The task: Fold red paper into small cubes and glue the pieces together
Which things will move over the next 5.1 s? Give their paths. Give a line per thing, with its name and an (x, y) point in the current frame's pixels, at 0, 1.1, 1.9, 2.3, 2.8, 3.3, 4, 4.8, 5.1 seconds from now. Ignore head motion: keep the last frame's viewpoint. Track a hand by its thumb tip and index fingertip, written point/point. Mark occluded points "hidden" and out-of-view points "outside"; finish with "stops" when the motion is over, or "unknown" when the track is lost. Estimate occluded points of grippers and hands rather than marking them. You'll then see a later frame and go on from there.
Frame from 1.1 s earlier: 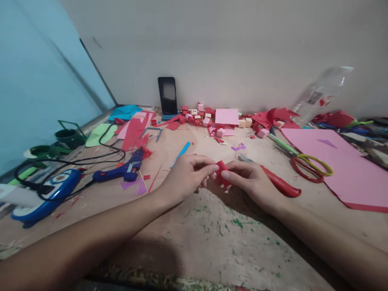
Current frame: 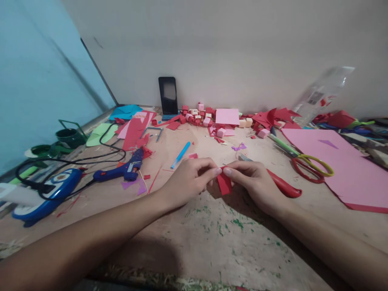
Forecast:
small folded red paper: (224, 183) (218, 179) (221, 170) (222, 169) (221, 169) (218, 167) (228, 165) stops
left hand: (220, 171)/(220, 183) (223, 169)/(218, 180) (217, 166)/(210, 178) (222, 169)/(219, 163) (223, 177)/(224, 166) (216, 163)/(219, 167) (224, 179)/(224, 172) (225, 177)/(226, 177) (225, 175)/(224, 175)
right hand: (221, 170)/(219, 179) (215, 178)/(215, 192) (223, 167)/(222, 177) (223, 168)/(223, 176) (226, 162)/(222, 170) (220, 172)/(215, 166) (227, 163)/(223, 167) (222, 166)/(222, 173) (222, 165)/(223, 173)

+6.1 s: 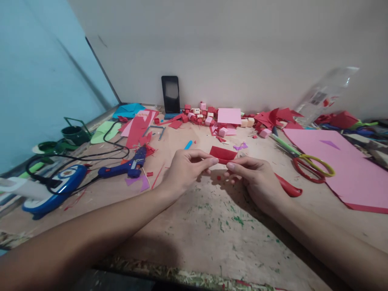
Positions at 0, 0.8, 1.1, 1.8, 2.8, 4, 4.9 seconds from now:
small folded red paper: (223, 156) (226, 160) (227, 165) (227, 169) (224, 171) (227, 170) (229, 172)
left hand: (220, 161)/(217, 166) (224, 166)/(214, 151) (228, 169)/(224, 164) (226, 169)/(225, 167) (222, 164)/(221, 166) (225, 169)/(225, 173) (228, 178)/(224, 188)
right hand: (225, 163)/(228, 166) (222, 168)/(219, 166) (220, 174)/(220, 170) (217, 176)/(219, 179) (213, 182)/(211, 181) (215, 179)/(215, 184) (228, 161)/(232, 166)

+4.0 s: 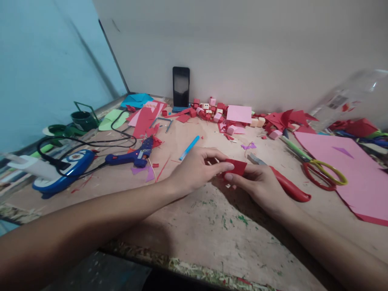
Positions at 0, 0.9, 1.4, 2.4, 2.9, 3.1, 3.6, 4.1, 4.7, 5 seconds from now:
small folded red paper: (235, 168) (238, 170) (240, 168) (233, 167) (233, 175) (232, 176) (231, 178) (232, 176) (230, 185) (230, 187)
left hand: (234, 166)/(233, 171) (236, 176)/(231, 185) (238, 177)/(231, 187) (232, 162)/(234, 166) (230, 170)/(232, 179) (228, 171)/(231, 179) (228, 174)/(230, 183) (229, 170)/(231, 178) (229, 172)/(234, 178) (225, 175)/(231, 182)
right hand: (222, 176)/(221, 181) (239, 158)/(241, 165) (237, 159)/(239, 166) (234, 163)/(233, 165) (232, 168)/(232, 171) (230, 169)/(230, 171) (231, 170)/(230, 174) (231, 168)/(231, 172) (229, 175)/(230, 182) (226, 178)/(228, 184)

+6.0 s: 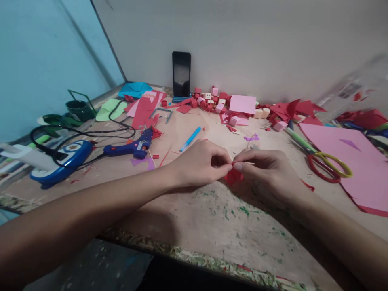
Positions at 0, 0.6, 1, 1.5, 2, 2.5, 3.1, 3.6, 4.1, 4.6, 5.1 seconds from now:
small folded red paper: (233, 175) (232, 168) (226, 166) (227, 162) (230, 159) (230, 158) (231, 163) (241, 157) (244, 157) (244, 158) (236, 141)
left hand: (227, 169)/(232, 176) (230, 160)/(229, 167) (229, 152)/(227, 162) (229, 146)/(226, 155) (229, 145)/(227, 151) (229, 147)/(229, 154) (228, 148)/(226, 159) (223, 161)/(237, 156) (237, 168)/(239, 163) (238, 163)/(238, 166) (231, 146)/(227, 148)
right hand: (232, 166)/(233, 171) (231, 162)/(230, 170) (229, 163)/(229, 175) (231, 160)/(235, 174) (236, 157)/(242, 167) (231, 162)/(233, 159) (230, 162)/(228, 163) (239, 150)/(243, 160) (239, 151)/(235, 151) (238, 153)/(239, 156) (250, 144)/(255, 140)

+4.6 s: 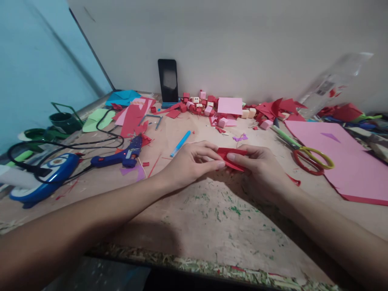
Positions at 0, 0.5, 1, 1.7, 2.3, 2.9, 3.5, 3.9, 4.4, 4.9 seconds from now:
small folded red paper: (231, 159) (222, 144) (223, 148) (223, 151) (222, 155) (223, 154) (225, 156) (224, 159) (226, 155) (224, 165)
left hand: (225, 165)/(226, 168) (217, 149)/(214, 150) (217, 150)/(211, 152) (219, 151)/(214, 164) (216, 156)/(215, 164) (219, 157)/(216, 168) (221, 157)/(220, 165) (220, 159)/(219, 168) (220, 155)/(219, 164) (219, 164)/(221, 170)
right hand: (225, 155)/(226, 157) (233, 146)/(240, 142) (227, 150)/(235, 155) (223, 154)/(222, 152) (222, 158)/(223, 156) (222, 157)/(223, 156) (219, 161)/(220, 169) (214, 168)/(216, 173) (219, 160)/(218, 167) (219, 166)/(219, 172)

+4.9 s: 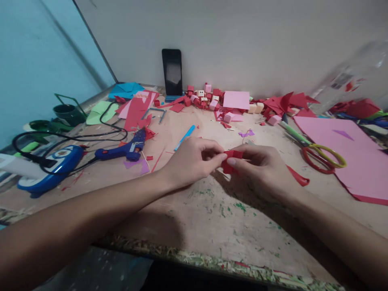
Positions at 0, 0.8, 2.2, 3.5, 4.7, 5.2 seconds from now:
small folded red paper: (231, 160) (230, 163) (234, 170) (229, 171) (234, 155) (228, 160)
left hand: (226, 159)/(227, 165) (226, 158)/(228, 164) (222, 168)/(223, 177) (226, 159)/(226, 167) (229, 162)/(225, 174) (222, 152)/(222, 161)
right hand: (225, 161)/(225, 167) (227, 156)/(226, 164) (224, 166)/(226, 172) (224, 160)/(225, 167) (234, 145)/(236, 151) (229, 152)/(229, 158)

